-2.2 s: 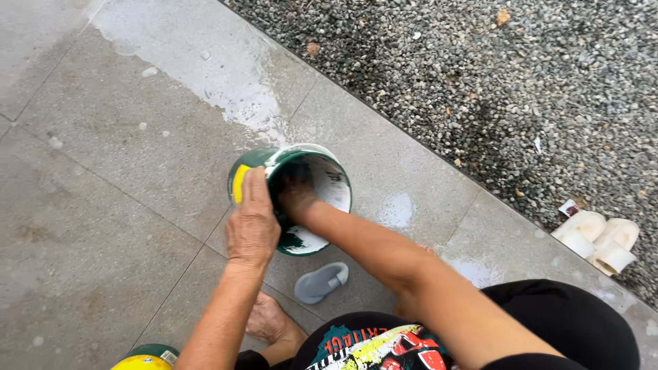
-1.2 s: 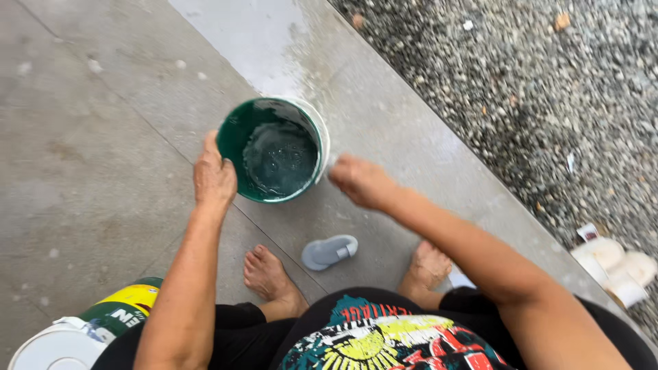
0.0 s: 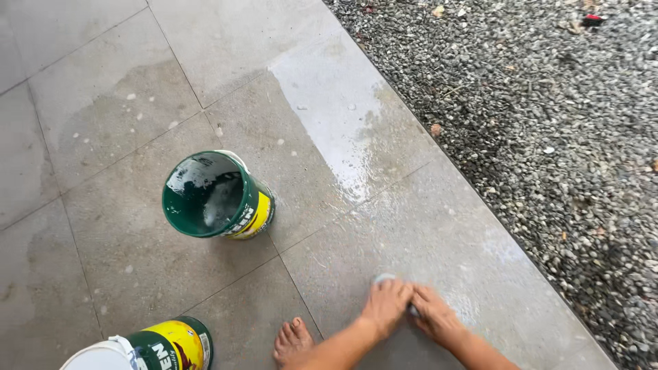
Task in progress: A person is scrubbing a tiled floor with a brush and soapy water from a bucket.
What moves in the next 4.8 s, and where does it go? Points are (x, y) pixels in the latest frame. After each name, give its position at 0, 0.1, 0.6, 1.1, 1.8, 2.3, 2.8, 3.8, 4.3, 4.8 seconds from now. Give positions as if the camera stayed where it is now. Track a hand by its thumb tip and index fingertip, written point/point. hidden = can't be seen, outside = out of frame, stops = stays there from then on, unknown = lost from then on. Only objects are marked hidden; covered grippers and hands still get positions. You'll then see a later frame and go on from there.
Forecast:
gray-blue scrub brush: (397, 293) (395, 297) (404, 231) (408, 316) (384, 227) (383, 205) (402, 330) (345, 262) (392, 340) (455, 231)
left hand: (406, 304)/(412, 291) (404, 313)/(411, 298) (402, 252)/(408, 231) (409, 348)/(413, 311) (381, 242)/(383, 225) (380, 226)/(388, 199) (407, 354)/(405, 323) (345, 284)/(343, 261) (393, 362)/(395, 335) (453, 250)/(462, 222)
right hand: (411, 322)/(400, 302) (408, 342)/(405, 314) (408, 234)/(404, 229) (419, 327)/(404, 313) (387, 242)/(375, 226) (379, 214)/(378, 207) (405, 341)/(398, 331) (347, 274)/(339, 264) (400, 347)/(385, 335) (450, 241)/(455, 232)

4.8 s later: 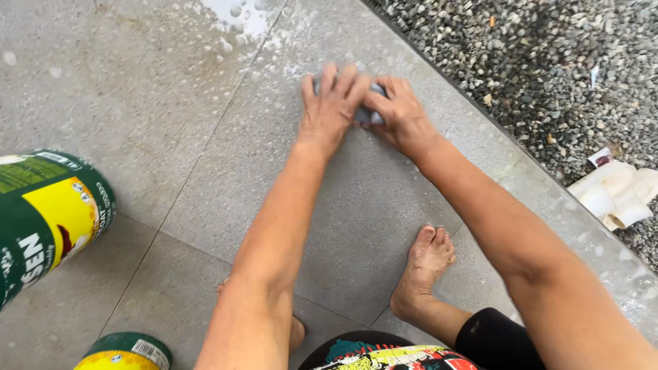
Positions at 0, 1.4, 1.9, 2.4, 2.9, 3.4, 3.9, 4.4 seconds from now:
gray-blue scrub brush: (362, 105) (348, 203) (305, 2) (311, 207) (264, 73) (345, 223) (294, 81) (352, 225)
left hand: (367, 127)/(368, 83) (352, 221)/(348, 195) (313, 47)/outside (321, 222)/(305, 202) (282, 104)/(267, 53) (360, 242)/(348, 213) (312, 105)/(297, 55) (364, 238)/(349, 219)
right hand: (359, 124)/(362, 107) (353, 214)/(346, 209) (303, 30)/(296, 3) (315, 224)/(312, 219) (276, 84)/(251, 71) (356, 230)/(340, 226) (302, 106)/(285, 73) (365, 233)/(350, 232)

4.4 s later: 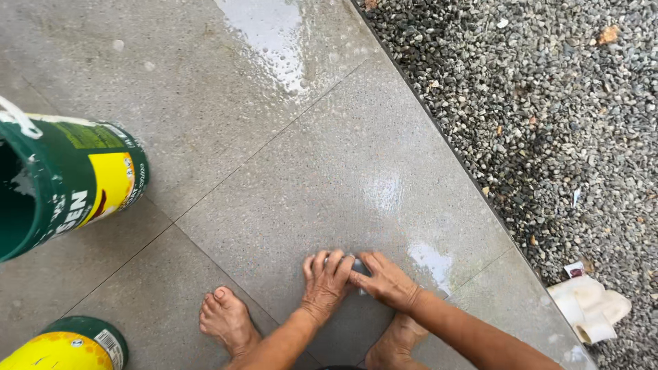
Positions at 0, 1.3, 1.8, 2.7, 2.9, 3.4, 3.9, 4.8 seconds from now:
gray-blue scrub brush: (352, 271) (359, 142) (342, 279) (379, 251) (386, 203) (385, 195) (384, 130) (350, 283)
left hand: (359, 287)/(351, 265) (361, 168)/(367, 127) (347, 287)/(340, 262) (377, 265)/(380, 244) (380, 221)/(384, 201) (382, 210)/(389, 182) (379, 154)/(387, 116) (346, 303)/(352, 275)
right hand: (361, 282)/(348, 278) (356, 165)/(354, 137) (346, 287)/(339, 278) (382, 262)/(369, 248) (385, 207)/(377, 196) (382, 222)/(375, 206) (384, 143)/(380, 140) (351, 297)/(341, 287)

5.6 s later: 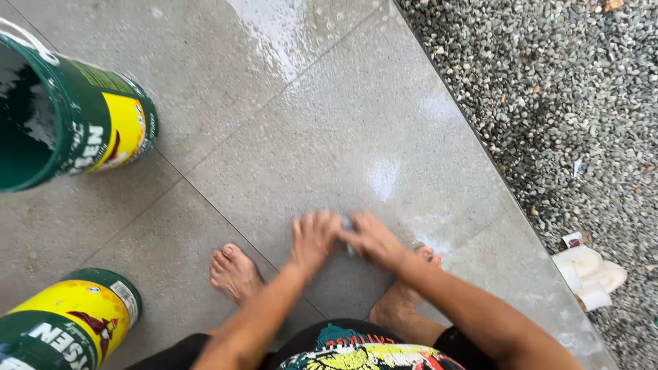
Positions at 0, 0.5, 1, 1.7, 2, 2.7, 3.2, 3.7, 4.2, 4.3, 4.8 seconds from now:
gray-blue scrub brush: (339, 232) (308, 103) (334, 214) (289, 136) (307, 204) (277, 107) (294, 170) (290, 178) (214, 161) (209, 161) (311, 199)
left hand: (340, 243)/(342, 223) (315, 132)/(309, 90) (337, 238)/(335, 206) (297, 161)/(288, 122) (312, 225)/(306, 193) (295, 119)/(275, 87) (301, 193)/(293, 161) (297, 201)/(285, 167) (235, 183)/(205, 149) (238, 181)/(202, 141) (317, 212)/(307, 164)
right hand: (355, 252)/(332, 236) (313, 112)/(303, 104) (341, 223)/(328, 215) (291, 143)/(277, 138) (313, 214)/(299, 204) (271, 110)/(257, 101) (300, 183)/(284, 172) (291, 187)/(279, 178) (214, 160)/(194, 159) (204, 176)/(189, 150) (315, 215)/(313, 191)

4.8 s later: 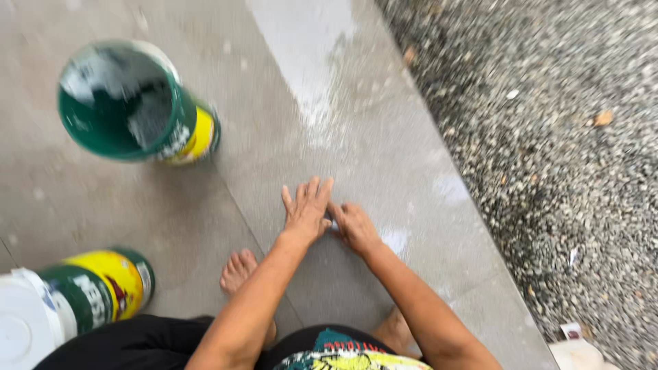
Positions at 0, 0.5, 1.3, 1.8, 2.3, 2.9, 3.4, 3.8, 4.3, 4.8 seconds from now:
gray-blue scrub brush: (325, 217) (328, 211) (326, 207) (334, 205) (351, 253) (371, 160) (349, 165) (344, 251) (370, 148) (376, 220)
left hand: (328, 228)/(329, 187) (216, 198)/(186, 202) (177, 285)/(181, 295) unknown
right hand: (326, 232)/(328, 211) (339, 237)/(330, 205) (334, 232)/(329, 198) (343, 226)/(334, 200) (363, 258)/(352, 241) (360, 184)/(375, 151) (357, 169)/(352, 152) (355, 248)/(351, 235) (374, 162)/(380, 134) (387, 226)/(382, 210)

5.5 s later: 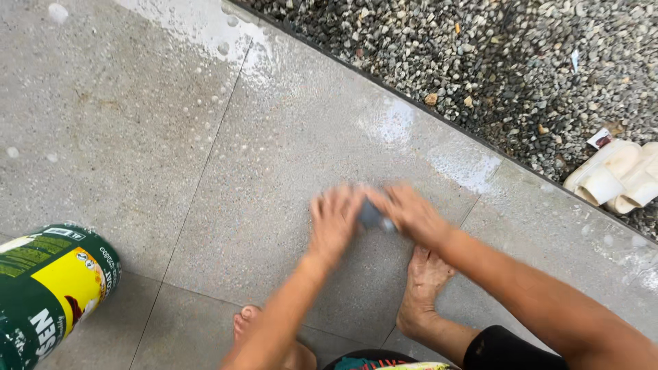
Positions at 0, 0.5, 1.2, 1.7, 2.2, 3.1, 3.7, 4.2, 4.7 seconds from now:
gray-blue scrub brush: (366, 210) (360, 71) (314, 109) (257, 28) (323, 255) (312, 277) (286, 234) (214, 210) (326, 302)
left hand: (362, 232)/(366, 198) (349, 103)/(362, 44) (331, 138)/(309, 91) (279, 57)/outside (340, 265)/(317, 237) (325, 290)/(298, 272) (308, 244)/(278, 224) (245, 219)/(203, 198) (347, 304)/(313, 291)
right hand: (379, 220)/(370, 198) (360, 106)/(363, 51) (324, 134)/(318, 93) (276, 57)/(252, 12) (338, 255)/(317, 241) (323, 271)/(307, 264) (300, 239)/(279, 228) (230, 231)/(202, 206) (332, 300)/(309, 298)

